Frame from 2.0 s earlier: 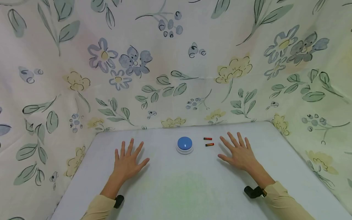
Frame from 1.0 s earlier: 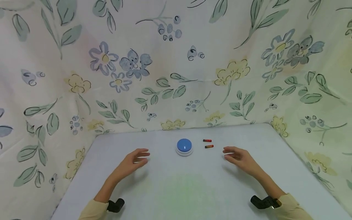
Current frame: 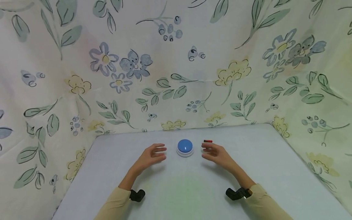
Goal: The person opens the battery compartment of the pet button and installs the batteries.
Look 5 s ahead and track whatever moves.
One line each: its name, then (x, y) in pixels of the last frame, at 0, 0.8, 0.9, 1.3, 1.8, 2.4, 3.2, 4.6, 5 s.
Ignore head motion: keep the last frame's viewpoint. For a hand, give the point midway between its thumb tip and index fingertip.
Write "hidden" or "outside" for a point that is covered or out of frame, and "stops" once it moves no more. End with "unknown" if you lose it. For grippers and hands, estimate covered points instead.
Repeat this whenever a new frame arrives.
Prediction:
blue and white pet button: (185, 147) (185, 147) (185, 147) (185, 148) (185, 147) (185, 148) (184, 150) (188, 155) (187, 155)
left hand: (164, 152) (176, 149) (177, 149) (181, 147) (183, 148) (183, 148) (182, 150) (187, 155) (187, 156)
right hand: (203, 151) (192, 147) (191, 147) (189, 147) (187, 147) (187, 149) (188, 151) (192, 156) (192, 156)

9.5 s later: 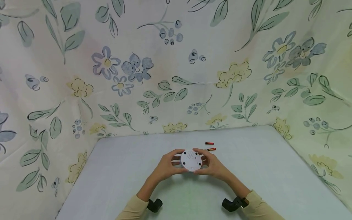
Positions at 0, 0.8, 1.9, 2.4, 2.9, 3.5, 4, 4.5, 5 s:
right hand: (194, 162) (193, 160) (193, 158) (193, 158) (192, 157) (189, 158) stops

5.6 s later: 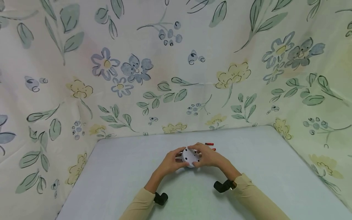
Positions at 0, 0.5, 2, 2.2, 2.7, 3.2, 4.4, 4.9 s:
white battery compartment cover: (191, 159) (192, 158) (191, 158) (191, 158) (190, 158) (191, 156) (200, 155) (206, 156)
right hand: (189, 157) (190, 157) (190, 160) (190, 160) (192, 161) (193, 159) (203, 157) (210, 158)

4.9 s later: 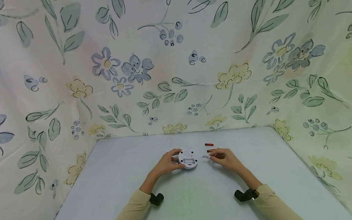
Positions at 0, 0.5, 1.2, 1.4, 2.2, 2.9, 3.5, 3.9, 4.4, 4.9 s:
white battery compartment cover: (206, 157) (210, 161) (210, 166) stops
right hand: (210, 159) (214, 162) (213, 161) (214, 159) (219, 147) (215, 143) (210, 146) stops

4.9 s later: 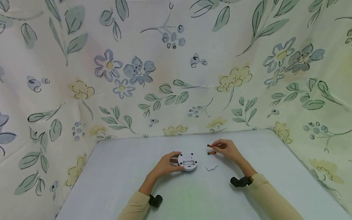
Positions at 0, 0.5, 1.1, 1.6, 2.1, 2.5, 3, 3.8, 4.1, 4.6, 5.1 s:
red and black battery: (211, 146) (208, 150) (203, 152) (199, 156) (195, 158) (193, 160) (191, 162) stops
right hand: (213, 148) (211, 150) (206, 153) (202, 156) (197, 158) (196, 160) (193, 162) (191, 162) (194, 157) (192, 158) (190, 158)

